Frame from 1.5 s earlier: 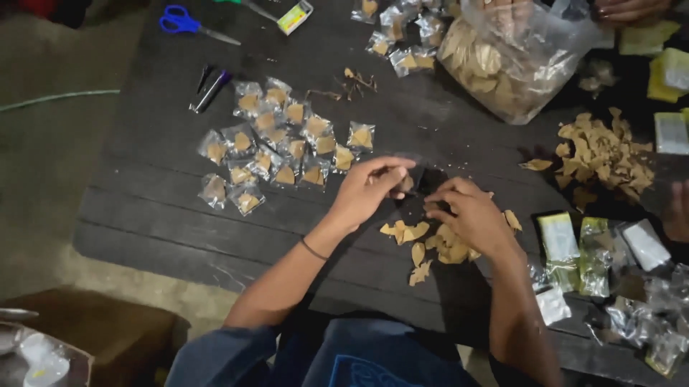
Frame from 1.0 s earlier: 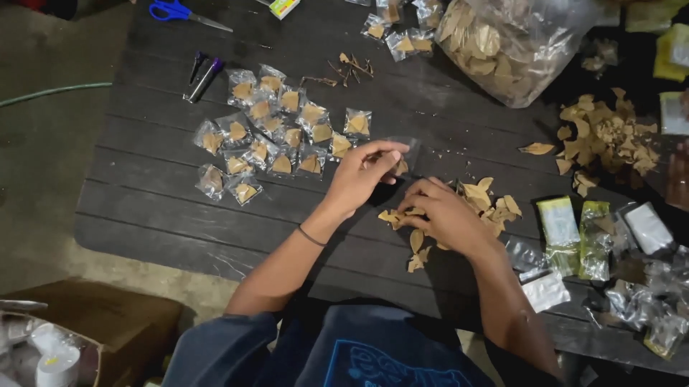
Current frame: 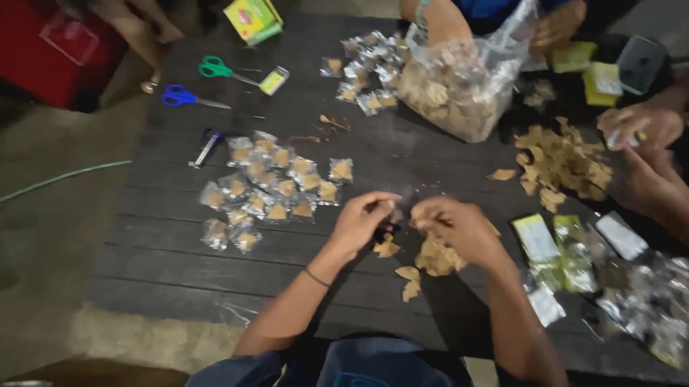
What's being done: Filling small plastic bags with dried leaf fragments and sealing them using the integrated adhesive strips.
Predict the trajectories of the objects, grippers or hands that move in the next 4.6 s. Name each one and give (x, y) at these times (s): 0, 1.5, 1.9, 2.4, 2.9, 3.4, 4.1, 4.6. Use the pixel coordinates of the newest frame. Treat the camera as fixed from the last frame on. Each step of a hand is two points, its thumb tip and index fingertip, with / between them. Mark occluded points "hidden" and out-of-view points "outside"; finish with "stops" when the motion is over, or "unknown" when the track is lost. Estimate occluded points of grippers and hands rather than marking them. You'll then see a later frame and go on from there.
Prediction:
small clear plastic bag: (396, 207) (407, 215) (410, 216) (412, 207) (413, 211) (413, 214) stops
dried leaf fragment: (418, 214) (428, 206) (437, 205) (435, 200) (433, 200) (436, 200) (426, 210) (415, 212)
left hand: (391, 201)/(396, 194) (396, 211)/(403, 205) (402, 207)/(408, 202) (395, 206)/(402, 199) (402, 213)/(404, 201) stops
right hand: (416, 224)/(423, 222) (426, 211)/(427, 198) (433, 213)/(435, 194) (441, 204)/(437, 190) (434, 203)/(435, 193) (436, 201)/(438, 187) (429, 208)/(430, 199) (419, 204)/(421, 201)

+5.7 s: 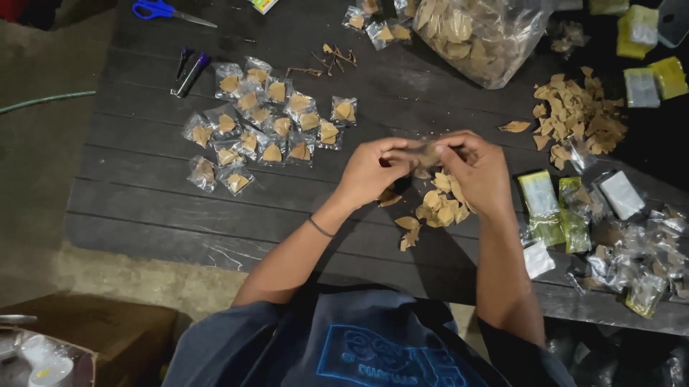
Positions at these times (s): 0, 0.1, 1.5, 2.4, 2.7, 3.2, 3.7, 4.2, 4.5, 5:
small clear plastic bag: (424, 159) (424, 158) (413, 167) (410, 174) (402, 181) (410, 169) (413, 171) (412, 164) (400, 146) (391, 140)
dried leaf fragment: (431, 152) (432, 150) (432, 148) (416, 161) (400, 182) (409, 171) (411, 173) (408, 167) (396, 148) (388, 142)
left hand: (416, 166)/(413, 145) (417, 161)/(412, 141) (418, 162)/(418, 150) (418, 169)/(411, 163) (419, 168)/(413, 161) (417, 156)/(414, 129) (411, 156)/(413, 138) (408, 153)/(411, 143) (382, 137)/(393, 125) (376, 128)/(386, 122)
right hand: (440, 148)/(437, 143) (441, 146)/(437, 144) (442, 146)/(444, 139) (421, 161)/(427, 155) (421, 165)/(414, 165) (423, 166)/(421, 154) (420, 159)/(419, 152) (426, 154)/(424, 142) (432, 152)/(423, 144) (396, 191)/(399, 190)

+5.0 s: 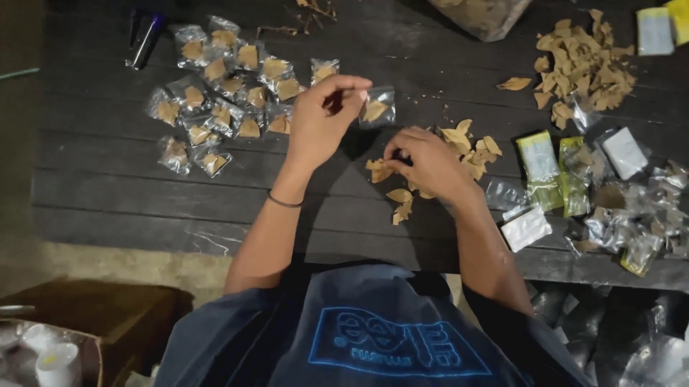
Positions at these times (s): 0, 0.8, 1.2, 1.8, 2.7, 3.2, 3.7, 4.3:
small clear plastic bag: (377, 108) (392, 131) (389, 131) (389, 131) (393, 127) (391, 127) (391, 127) (396, 134)
dried leaf fragment: (374, 111) (386, 137) (384, 137) (383, 136) hidden hidden hidden hidden
dried leaf fragment: hidden hidden hidden hidden (412, 124) (395, 126) (386, 135) (393, 136)
left hand: (359, 94)/(370, 87) (383, 119)/(386, 108) (382, 119)/(386, 109) (382, 117)/(385, 108) (387, 133)/(376, 112) (383, 131)/(378, 109) (381, 119)/(380, 108) (382, 123)/(389, 115)
right hand: (386, 163)/(389, 162) (433, 145)/(431, 133) (404, 165)/(404, 154) (428, 139)/(418, 129) (413, 124)/(420, 118) (420, 116)/(408, 113) (403, 123)/(405, 106) (414, 115)/(408, 113)

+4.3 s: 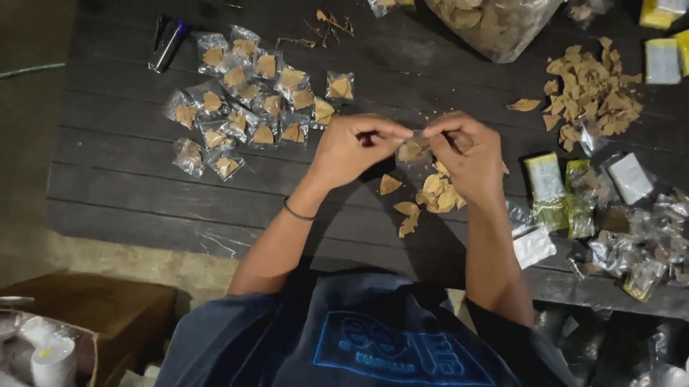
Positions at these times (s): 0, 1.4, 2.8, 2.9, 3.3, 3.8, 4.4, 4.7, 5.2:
small clear plastic bag: (413, 149) (424, 177) hidden hidden hidden outside (233, 12) (241, 17) (241, 17)
small clear plastic bag: (519, 216) (519, 216) (519, 216) (519, 216) (519, 216) (519, 216) (519, 216) (519, 216) (530, 225)
left hand: (401, 138)/(409, 131) (426, 173)/(427, 174) (372, 200)/(388, 206) (345, 196)/(357, 197) (321, 180)/(326, 184) outside outside (443, 51)/(457, 29) (514, 228)/(530, 208)
right hand: (432, 132)/(426, 130) (431, 172)/(431, 174) (435, 216)/(430, 216) (436, 215)/(435, 215) (380, 206)/(381, 202) (455, 216)/(459, 204) (511, 235)/(526, 286) (542, 242)/(566, 284) (588, 280)/(613, 277)

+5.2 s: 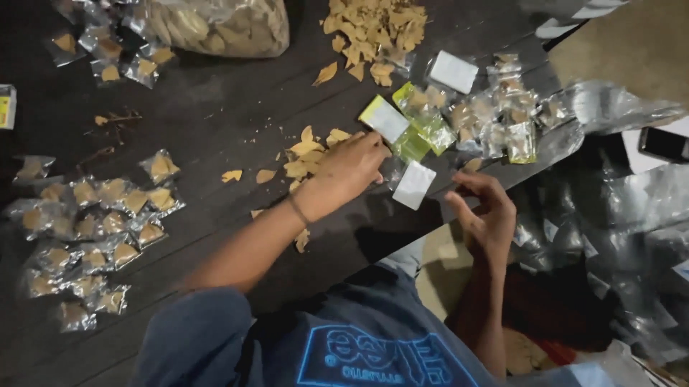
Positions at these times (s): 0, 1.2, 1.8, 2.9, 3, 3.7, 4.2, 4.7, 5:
small clear plastic bag: (390, 172) (294, 231) (279, 232) (248, 178) (246, 179) (258, 183) (222, 196) (224, 193) (236, 194)
left hand: (380, 182)/(382, 157) (289, 220)/(293, 229) (266, 225)/(270, 216) (259, 186)/(259, 180) (258, 184)/(261, 179) (261, 189)/(259, 194) (232, 210)/(229, 208) (234, 208)/(233, 207) (244, 210)/(240, 204)
right hand: (446, 194)/(462, 179) (298, 230)/(291, 208) (274, 237)/(275, 217) (274, 182)/(273, 172) (275, 182)/(273, 174) (277, 186)/(284, 175) (287, 177)/(267, 181) (249, 209)/(247, 208) (257, 201)/(257, 199)

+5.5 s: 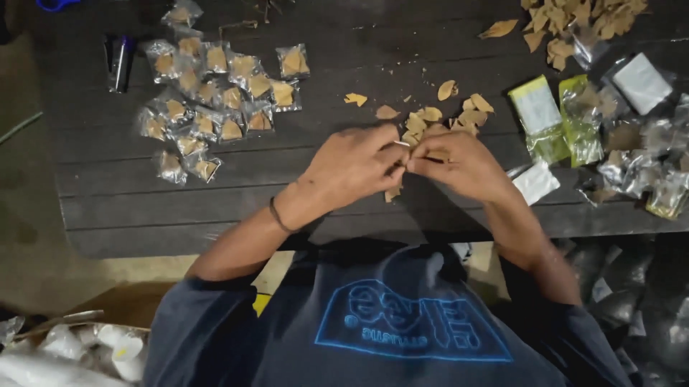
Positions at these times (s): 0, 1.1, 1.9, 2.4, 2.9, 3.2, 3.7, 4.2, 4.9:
small clear plastic bag: (403, 148) hidden (404, 129) (393, 130) (381, 129) (383, 128) (389, 134) (402, 138) (385, 127)
right hand: (408, 158)/(411, 165) (445, 146)/(436, 128) (420, 134)/(425, 116) (415, 134)/(423, 127) (443, 126)/(432, 130) (429, 140)/(420, 114) (439, 143)/(441, 127) (458, 143)/(446, 127) (456, 140)/(448, 131)

